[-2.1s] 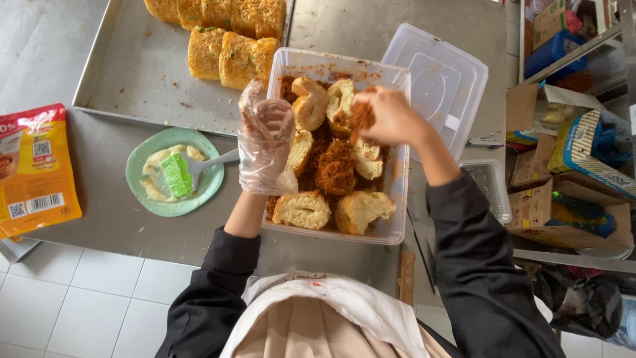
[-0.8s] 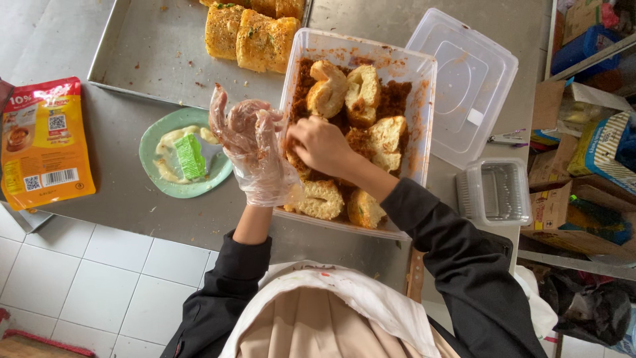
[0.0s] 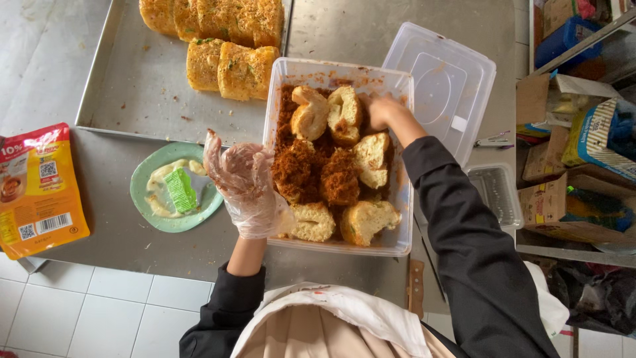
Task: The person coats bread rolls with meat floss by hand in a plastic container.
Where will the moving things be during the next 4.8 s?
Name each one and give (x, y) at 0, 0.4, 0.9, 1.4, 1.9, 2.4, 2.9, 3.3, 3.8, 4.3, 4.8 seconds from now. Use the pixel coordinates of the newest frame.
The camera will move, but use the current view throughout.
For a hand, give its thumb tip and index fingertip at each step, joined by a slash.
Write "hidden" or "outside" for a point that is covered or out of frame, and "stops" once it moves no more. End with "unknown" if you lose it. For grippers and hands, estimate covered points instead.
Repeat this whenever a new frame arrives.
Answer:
left hand: (262, 157)/(219, 137) (264, 155)/(221, 136) (261, 153)/(218, 134) (263, 149)/(218, 130) (266, 159)/(220, 137) (269, 162)/(227, 138) (321, 196)/(320, 174) (302, 202)/(304, 193) (302, 227)/(303, 205) (295, 223)/(301, 202) (284, 213)/(287, 192)
right hand: (383, 121)/(365, 93) (379, 129)/(380, 121) (370, 125)/(368, 111) (326, 212)/(304, 191) (301, 224)/(296, 205) (320, 207)/(320, 201) (330, 188)/(331, 178) (329, 200)/(329, 196) (332, 229)/(334, 217) (331, 236)/(333, 223) (317, 233)/(310, 220)

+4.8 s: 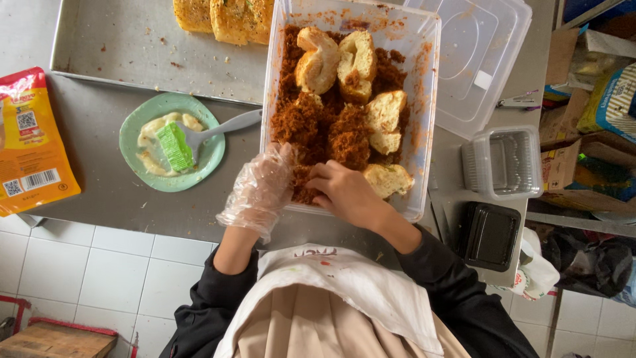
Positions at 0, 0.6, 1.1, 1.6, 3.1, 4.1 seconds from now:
bread roll with meat floss: (306, 185) (315, 187) (323, 189) (322, 185) (326, 179) (409, 166)
left hand: (282, 179)/(285, 156) (290, 185)/(295, 168) (304, 190)/(313, 166) (293, 192)/(301, 165) (343, 199)/(326, 154) (323, 194)/(310, 146)
right hand: (317, 201)/(310, 188) (336, 172)/(325, 169) (337, 180)/(321, 173) (332, 197)/(335, 187) (397, 173)/(395, 169) (328, 188)/(421, 128)

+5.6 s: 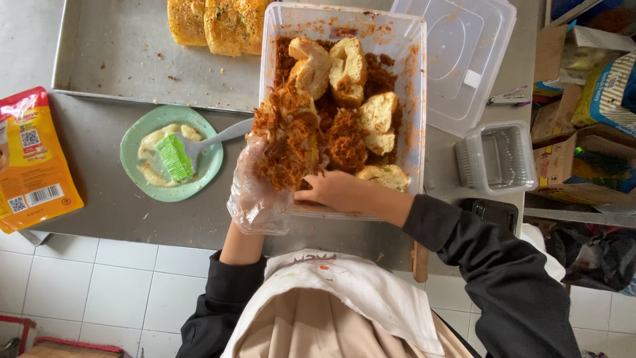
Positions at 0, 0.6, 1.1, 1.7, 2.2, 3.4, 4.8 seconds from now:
bread roll with meat floss: (288, 141) (293, 141) (321, 140) (326, 140) (322, 142) (314, 144) (317, 145)
left hand: (257, 141)/(278, 122) (279, 142)/(276, 111) (316, 151)/(294, 116) (326, 153)/(304, 116) (289, 155)/(294, 143) (288, 150)/(300, 138) (317, 164)/(310, 123)
right hand: (315, 197)/(298, 197) (352, 175)/(342, 154) (339, 140)/(346, 107) (338, 130)/(345, 105) (331, 160)/(341, 143) (316, 145)/(319, 132) (341, 140)/(331, 126)

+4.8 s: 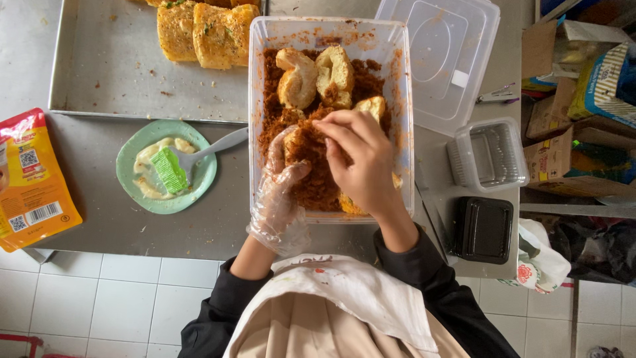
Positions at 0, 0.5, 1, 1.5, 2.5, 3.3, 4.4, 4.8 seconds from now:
bread roll with meat floss: (306, 149) (276, 150) (272, 155) (308, 149) (303, 150) (299, 151) (291, 154) (291, 152)
left hand: (306, 168)/(298, 128) (259, 155)/(261, 124) (254, 158)/(257, 119) (304, 173)/(293, 126) (291, 160)/(285, 127) (287, 167)/(286, 135) (276, 154)/(281, 135) (276, 154)/(280, 132)
right hand: (328, 143)/(317, 130) (318, 199)/(299, 194) (321, 199)/(318, 197) (316, 134)/(325, 120) (309, 178)/(316, 164) (314, 157)/(315, 143) (322, 170)/(326, 161) (297, 191)/(300, 178)

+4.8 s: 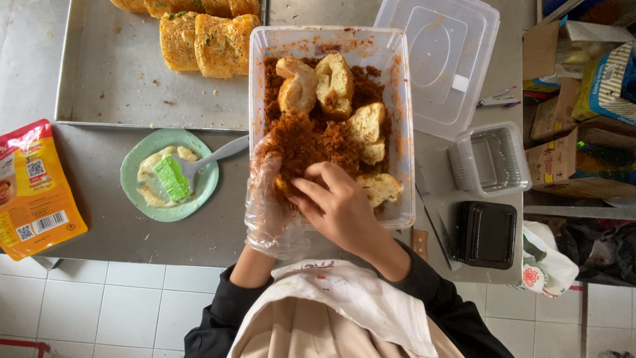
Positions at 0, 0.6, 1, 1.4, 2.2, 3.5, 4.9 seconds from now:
bread roll with meat floss: (290, 157) (288, 163) (273, 167) (271, 164) (299, 164) (294, 159) (219, 84)
left hand: (275, 160)/(280, 137) (266, 154)/(269, 131) (257, 182)/(264, 150) (267, 176)/(256, 135) (301, 192)/(285, 138) (288, 172)/(278, 136) (223, 78)/(199, 69)
right hand: (296, 196)/(298, 183) (326, 148)/(315, 139) (316, 204)/(303, 201) (327, 172)/(320, 156) (318, 173)/(319, 158) (316, 203)/(305, 189) (405, 174)/(408, 164)

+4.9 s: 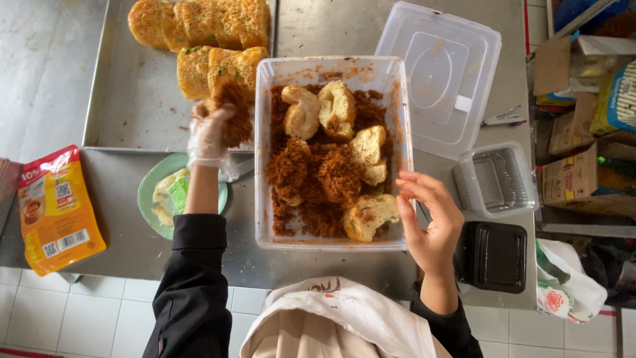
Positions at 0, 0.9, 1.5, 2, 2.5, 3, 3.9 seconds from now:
bread roll with meat floss: (230, 112) (239, 127) stops
bread roll with meat floss: (290, 170) (292, 189) (295, 189) (292, 181) (292, 181) (292, 181) (305, 173)
left hand: (234, 107)/(213, 99) (312, 175)/(302, 130) (316, 175)/(302, 131) (277, 135)/(275, 121) (281, 150)/(276, 125) (277, 149)/(277, 130) (294, 172)/(290, 145)
right hand: (401, 195)/(402, 185) (321, 231)/(304, 214) (326, 227)/(315, 223) (325, 218)/(312, 210) (310, 159)/(299, 141) (295, 171)/(289, 158) (321, 136)/(321, 135)

